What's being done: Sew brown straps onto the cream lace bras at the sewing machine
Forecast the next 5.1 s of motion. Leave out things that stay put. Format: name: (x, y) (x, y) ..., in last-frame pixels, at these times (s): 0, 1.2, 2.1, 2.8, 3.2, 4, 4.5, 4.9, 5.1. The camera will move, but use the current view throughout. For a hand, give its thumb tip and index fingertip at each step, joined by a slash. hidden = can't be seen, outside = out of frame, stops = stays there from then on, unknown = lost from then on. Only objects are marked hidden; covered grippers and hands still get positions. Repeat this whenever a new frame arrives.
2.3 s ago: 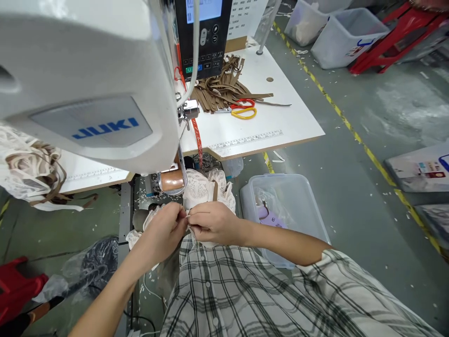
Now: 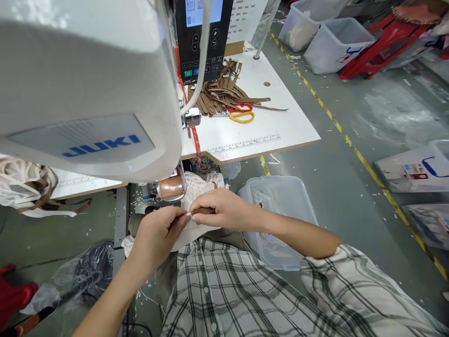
cream lace bra with brown straps: (196, 211) (173, 214) (192, 196) (193, 194) (191, 196) (173, 250) (183, 227) (184, 223) (187, 222)
left hand: (187, 216)/(187, 219) (152, 204)/(169, 193) (167, 196)/(169, 186) (167, 197)/(170, 189) (164, 198)/(167, 185) (150, 237)/(158, 248) (149, 227)/(152, 229) (157, 221)/(162, 225) (159, 223)/(166, 226)
right hand: (196, 217)/(192, 220) (181, 191)/(171, 188) (181, 173)/(169, 169) (182, 172)/(171, 169) (182, 173)/(170, 167) (163, 259)/(161, 248) (158, 225)/(157, 225) (168, 232)/(166, 224) (167, 224)/(163, 215)

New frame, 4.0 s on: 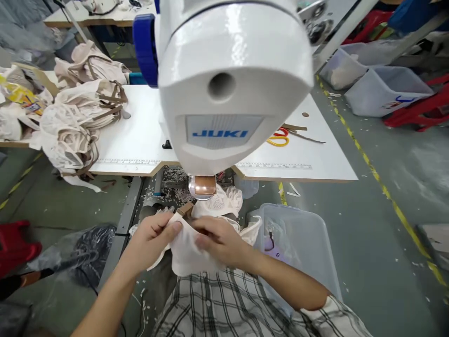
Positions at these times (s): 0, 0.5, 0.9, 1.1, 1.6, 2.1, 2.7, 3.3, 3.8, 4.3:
cream lace bra with brown straps: (200, 239) (204, 224) (207, 220) (210, 220) (217, 208) (227, 218) (215, 214) (209, 215) (207, 214) (208, 225)
red and yellow scissors: (276, 138) (276, 138) (276, 138) (276, 138) (276, 138) (272, 136) (225, 228) (220, 232) (212, 230) (254, 189)
left hand: (183, 221)/(184, 234) (174, 214)/(174, 218) (183, 211)/(185, 216) (186, 213)/(189, 218) (200, 210)/(196, 216) (201, 206)/(197, 212) (198, 209)/(198, 214) (190, 207)/(190, 215) (189, 208)/(189, 217) (177, 208)/(181, 204)
right hand: (192, 243)/(187, 234) (181, 215)/(179, 215) (191, 224)/(190, 216) (191, 216)/(188, 207) (200, 215)/(197, 215) (279, 136)/(279, 128) (227, 239)/(223, 220) (223, 245)/(218, 222) (213, 237)/(208, 219) (253, 191)/(252, 183)

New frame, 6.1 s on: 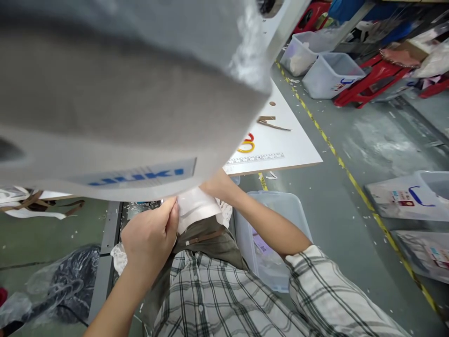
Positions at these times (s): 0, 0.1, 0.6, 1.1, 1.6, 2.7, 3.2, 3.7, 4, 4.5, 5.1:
cream lace bra with brown straps: (196, 208) (196, 207) (198, 206) (196, 206) (193, 208) (200, 236) (202, 238) (200, 235) (205, 235) (210, 237) (204, 228)
left hand: (172, 207)/(172, 198) (172, 207)/(172, 198) (172, 207)/(171, 197) (173, 211)/(173, 202) (167, 214)/(169, 204) (183, 250)/(189, 246) (186, 246)/(190, 249) (181, 251)/(186, 247) (173, 247)/(178, 246) (203, 256)/(207, 245) (75, 264)/(84, 249)
right hand: (181, 172)/(189, 174) (181, 172)/(190, 174) (181, 169)/(182, 169) (181, 169)/(183, 168) (183, 170)/(184, 170) (206, 281)/(207, 290) (215, 224)/(212, 216) (225, 213)/(223, 213) (244, 213)/(254, 214) (197, 249)/(208, 248) (212, 244)/(218, 244)

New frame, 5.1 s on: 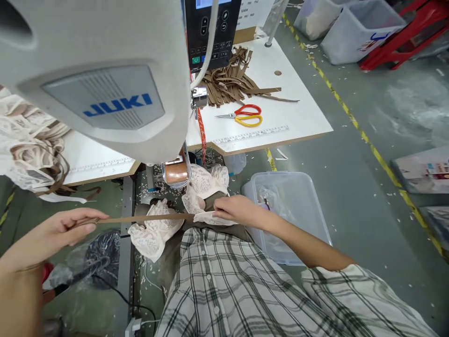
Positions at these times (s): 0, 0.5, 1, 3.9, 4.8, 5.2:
cream lace bra with brown straps: (205, 198) (204, 207) (203, 204) (235, 188) (206, 190) (204, 189)
left hand: (97, 225)/(102, 216) (67, 190)/(75, 195) (79, 191)/(87, 189) unknown
right hand: (213, 214)/(219, 214) (232, 208)/(233, 213) (240, 199)/(241, 195) (230, 200)/(222, 198) (214, 207)/(212, 210) (216, 207)/(212, 209)

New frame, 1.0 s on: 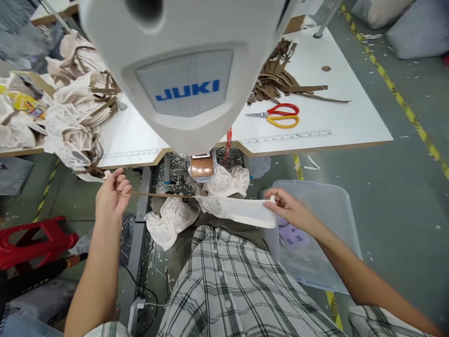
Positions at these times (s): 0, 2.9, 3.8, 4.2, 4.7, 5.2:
cream lace bra with brown straps: (224, 201) (262, 188) (230, 186) (228, 186) (234, 185) (233, 186)
right hand: (264, 201)/(265, 198) (257, 200)/(247, 197) (236, 205)/(234, 208) (239, 206)/(235, 207) (246, 207)/(248, 204) (242, 207)/(240, 208)

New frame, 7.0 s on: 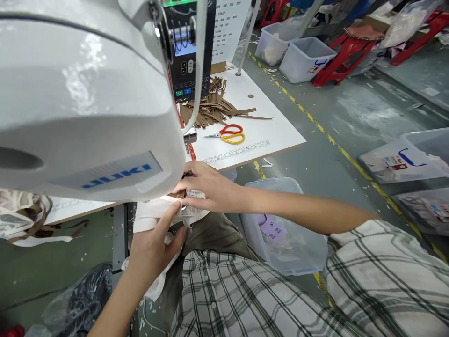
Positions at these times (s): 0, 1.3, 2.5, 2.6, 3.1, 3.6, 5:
cream lace bra with brown straps: (168, 213) (168, 213) (174, 212) (178, 209) (178, 207) (181, 211) (198, 211)
left hand: (179, 227)/(177, 203) (180, 225)/(177, 204) (185, 215)/(170, 194) (187, 215)/(171, 193) (187, 218)/(171, 195) (206, 234)/(174, 210) (193, 229)/(198, 232)
right hand: (182, 199)/(176, 198) (184, 181)/(178, 167) (170, 170)/(163, 157) (172, 169)/(166, 156) (191, 176)/(188, 172) (193, 210)/(192, 202) (198, 226)/(194, 218)

